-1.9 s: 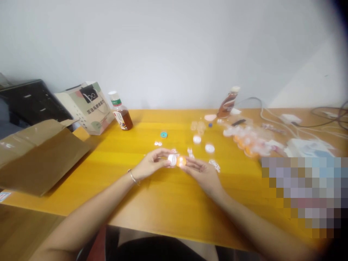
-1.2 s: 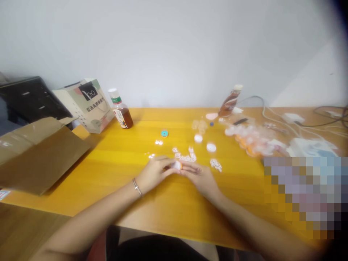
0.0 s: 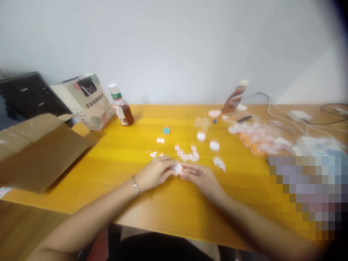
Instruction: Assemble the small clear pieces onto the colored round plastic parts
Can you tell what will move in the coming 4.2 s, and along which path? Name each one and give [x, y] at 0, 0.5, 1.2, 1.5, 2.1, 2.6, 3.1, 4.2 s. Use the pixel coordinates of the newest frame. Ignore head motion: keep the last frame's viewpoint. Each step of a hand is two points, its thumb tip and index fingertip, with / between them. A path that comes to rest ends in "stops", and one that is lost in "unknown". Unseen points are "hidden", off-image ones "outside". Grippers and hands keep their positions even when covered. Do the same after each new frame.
white round plastic insert: [178, 168] [177, 168] [175, 171] [175, 169] [172, 176] stops
small white plastic frame piece: hidden hidden hidden hidden hidden [201, 157] [199, 149] [180, 156]
left hand: [176, 172]/[180, 166] [175, 171]/[179, 168] [177, 178]/[181, 169] [178, 176]/[179, 171] [173, 180]/[176, 174] [178, 184]/[178, 173] [181, 162]/[180, 159] [176, 159]/[174, 157]
right hand: [181, 174]/[178, 163] [179, 175]/[177, 165] [179, 177]/[177, 167] [179, 176]/[180, 167] [215, 153]/[224, 153] [200, 157]/[200, 155] [202, 150]/[202, 146] [179, 157]/[180, 158]

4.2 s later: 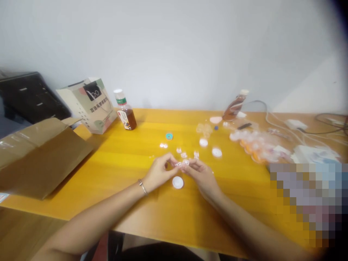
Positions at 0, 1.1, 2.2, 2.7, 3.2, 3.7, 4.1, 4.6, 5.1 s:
small white plastic frame piece: [185, 164] [183, 167] [182, 169] [181, 171] [188, 162] [186, 165] stops
small white gear piece: [179, 165] [180, 165] [181, 167] [180, 169] [187, 160] [185, 163] stops
small translucent white piece: [179, 150] [179, 150] [179, 150] [179, 150] [179, 151] [174, 153] [180, 160] [182, 163] [182, 163]
left hand: [181, 166]/[179, 164] [180, 167]/[182, 163] [181, 167]/[182, 164] [181, 170]/[181, 168] [178, 154]/[180, 153] [175, 154]/[173, 152] [181, 162]/[182, 158] stops
right hand: [185, 165]/[185, 165] [186, 167]/[181, 166] [183, 170]/[178, 166] [185, 171]/[181, 173] [191, 162]/[190, 163] [188, 164]/[190, 167] [187, 166]/[185, 161] stops

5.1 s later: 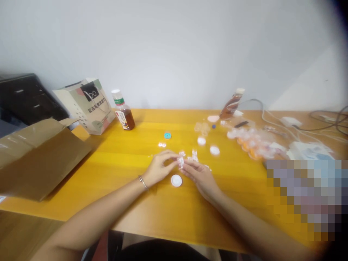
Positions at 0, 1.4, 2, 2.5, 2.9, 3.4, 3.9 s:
white round plastic insert: [176, 181] [177, 180] [177, 179] [180, 173] [180, 177] [180, 171] [181, 171]
small white plastic frame piece: [181, 163] [177, 176] [177, 176] [179, 175] [179, 174] [179, 168] [180, 168]
small white gear piece: [181, 162] [176, 175] [177, 175] [178, 175] [179, 174] [179, 168] hidden
small translucent white piece: [180, 160] [176, 175] [177, 175] [179, 174] [180, 173] [179, 167] hidden
clear plastic dome cap: hidden hidden hidden hidden hidden [194, 132] [177, 163]
left hand: [179, 161]/[182, 157] [177, 178]/[177, 176] [178, 178]/[177, 178] [184, 166]/[186, 158] [204, 135]/[212, 127] [193, 134]/[192, 127] [179, 168]/[182, 159]
right hand: [184, 165]/[181, 160] [178, 182]/[180, 178] [178, 181]/[180, 178] [178, 177]/[179, 171] [179, 184]/[178, 175] [178, 178]/[176, 169] [178, 175]/[176, 171]

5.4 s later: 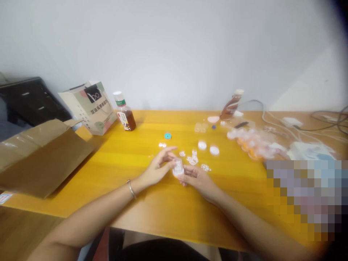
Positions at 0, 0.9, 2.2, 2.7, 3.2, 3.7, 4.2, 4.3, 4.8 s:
white round plastic insert: [178, 172] [179, 172] [178, 172] [179, 174] [181, 168] [184, 170] [183, 168] [183, 169] [187, 170]
orange round plastic base: hidden hidden hidden [178, 179] [181, 173] [185, 174] [185, 172] [185, 173] [189, 174]
left hand: [175, 164]/[177, 148] [176, 163]/[175, 149] [174, 161]/[178, 153] [181, 169]/[184, 167] [182, 169]/[185, 169] [181, 169]/[185, 165] [183, 168]/[184, 166] [184, 168]/[185, 165] [187, 171]/[189, 168]
right hand: [178, 176]/[175, 174] [178, 175]/[175, 174] [178, 176]/[175, 174] [178, 177]/[178, 181] [183, 170]/[179, 178] [187, 162]/[181, 180] [190, 163]/[177, 167] [191, 163]/[178, 167] [190, 164]/[181, 172]

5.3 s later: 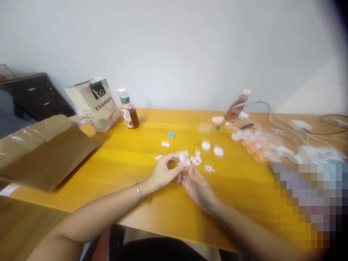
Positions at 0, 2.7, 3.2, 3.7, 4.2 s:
left hand: [186, 165]/[186, 162] [191, 203]/[199, 192] [192, 202]/[199, 190] [170, 146]/[172, 144] [163, 142]/[165, 143]

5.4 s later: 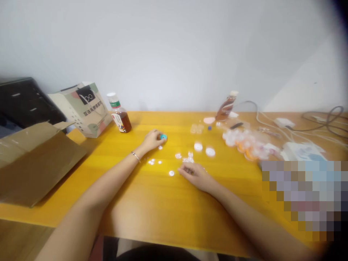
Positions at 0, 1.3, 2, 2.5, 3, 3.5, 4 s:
teal round plastic disc: [163, 136] [171, 173] stops
left hand: [165, 139]/[164, 136] [144, 159]/[146, 160] [173, 175]/[175, 172] [171, 175]/[174, 172] [170, 179]/[176, 177] [168, 180]/[174, 177] [171, 171]/[171, 173]
right hand: [179, 170]/[183, 176] [181, 165]/[184, 173] [175, 176]/[174, 178] [175, 178]/[174, 177] [174, 176]/[175, 177] [174, 178]/[175, 180] [176, 177]/[174, 169]

